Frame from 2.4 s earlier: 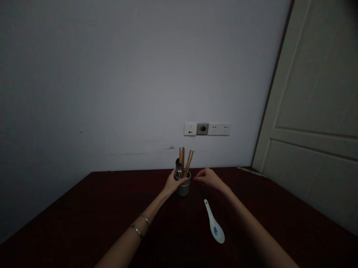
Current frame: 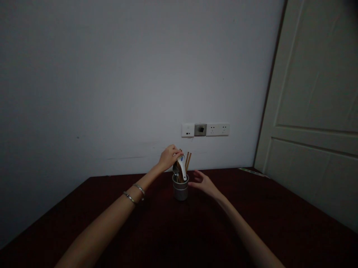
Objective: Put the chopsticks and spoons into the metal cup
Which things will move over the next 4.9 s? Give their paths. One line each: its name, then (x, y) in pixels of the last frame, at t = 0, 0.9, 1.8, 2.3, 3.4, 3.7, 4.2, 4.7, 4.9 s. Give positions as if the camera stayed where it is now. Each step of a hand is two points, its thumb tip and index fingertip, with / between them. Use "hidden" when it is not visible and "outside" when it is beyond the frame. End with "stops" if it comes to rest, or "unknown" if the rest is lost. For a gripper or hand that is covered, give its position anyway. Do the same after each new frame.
metal cup: (181, 188) (180, 190) (181, 190) (181, 189) (181, 189) (182, 189) (176, 188) (126, 192) (102, 202)
white ceramic spoon: (182, 165) (184, 179) (184, 180) (184, 180) (184, 180) (184, 181) (179, 178) (128, 181) (105, 190)
long thin metal spoon: (176, 167) (176, 167) (176, 167) (176, 167) (176, 167) (175, 167) (171, 165) (119, 169) (95, 177)
large metal spoon: (176, 172) (176, 172) (176, 172) (176, 172) (176, 172) (176, 175) (171, 171) (121, 177) (97, 185)
bunch of wooden chopsticks: (187, 163) (187, 163) (187, 163) (187, 163) (187, 163) (183, 164) (178, 162) (127, 164) (105, 171)
left hand: (182, 153)/(182, 154) (186, 174)/(184, 173) (179, 171)/(180, 169) (143, 189)/(144, 187) (166, 198)/(157, 183) (187, 190)/(178, 174) (181, 185)/(175, 176) (130, 188)/(125, 179) (108, 197)/(102, 187)
right hand: (190, 183)/(193, 170) (180, 191)/(182, 177) (180, 192)/(183, 175) (207, 199)/(207, 184) (216, 218)/(215, 208) (217, 218)/(215, 208) (195, 199)/(193, 185) (124, 199)/(129, 180) (99, 207)/(106, 189)

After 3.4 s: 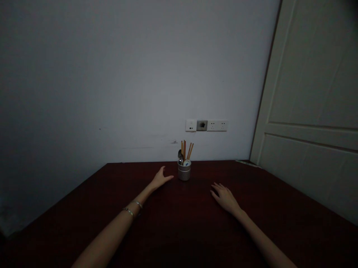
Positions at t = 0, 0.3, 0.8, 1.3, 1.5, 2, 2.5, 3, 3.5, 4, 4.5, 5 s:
metal cup: (184, 171) (185, 171) (181, 170) (142, 171) (125, 176) (112, 184) stops
white ceramic spoon: (187, 163) (187, 164) (183, 162) (143, 162) (126, 167) (115, 174) stops
long thin metal spoon: (180, 154) (180, 154) (176, 152) (135, 152) (118, 157) (103, 165) (104, 165) (104, 164) (89, 156) (69, 195) (77, 214) (79, 216)
large metal spoon: (181, 160) (180, 160) (177, 158) (138, 159) (121, 164) (108, 172) (108, 173) (108, 173) (108, 173) (108, 173) (108, 173) (107, 169)
bunch of wooden chopsticks: (186, 152) (186, 152) (182, 149) (142, 148) (125, 152) (109, 158) (106, 158) stops
left hand: (172, 177)/(165, 166) (189, 171)/(182, 160) (185, 167)/(179, 161) (145, 167)/(140, 161) (129, 172)/(123, 165) (116, 180)/(111, 173) (101, 167)/(103, 166) (106, 162)/(107, 164) (80, 142)/(82, 142) (77, 175)/(78, 177) (89, 193)/(87, 197) (90, 195)/(89, 199)
right hand: (212, 192)/(212, 186) (213, 192)/(211, 186) (195, 178)/(194, 169) (140, 175)/(143, 162) (123, 179)/(126, 167) (111, 187)/(115, 174) (111, 189)/(117, 174) (111, 189)/(116, 175) (111, 189)/(115, 175) (117, 165)/(115, 165) (107, 168)/(105, 169) (108, 159)/(108, 160)

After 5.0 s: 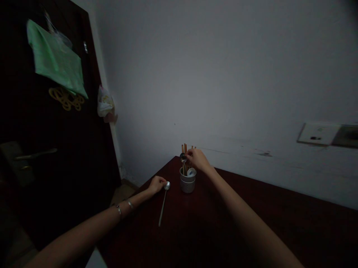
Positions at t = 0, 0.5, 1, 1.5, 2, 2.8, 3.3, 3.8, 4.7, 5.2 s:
white ceramic spoon: (191, 173) (191, 173) (191, 173) (192, 171) (202, 145) (212, 169) (212, 166) stops
large metal spoon: (184, 165) (200, 181) (198, 210) stops
wooden chopstick: hidden hidden hidden hidden hidden (182, 160) (181, 160) (175, 143) (175, 151) (175, 154)
wooden chopstick: hidden hidden hidden hidden hidden (183, 161) (182, 161) (177, 143) (191, 168) (197, 172)
left hand: (168, 183)/(167, 185) (166, 185)/(167, 186) (185, 165)/(186, 165) (192, 166)/(191, 167) (196, 136)/(196, 136) (186, 154)/(182, 152) (185, 157)/(185, 160) (175, 133)/(176, 135) unknown
right hand: (187, 155)/(186, 156) (210, 165)/(210, 167) (208, 195)/(208, 198) (209, 187)/(210, 189) (201, 155)/(198, 154) (212, 173)/(214, 177) (213, 164)/(213, 166) (194, 160)/(194, 161) (195, 169)/(193, 172) (200, 175)/(200, 176)

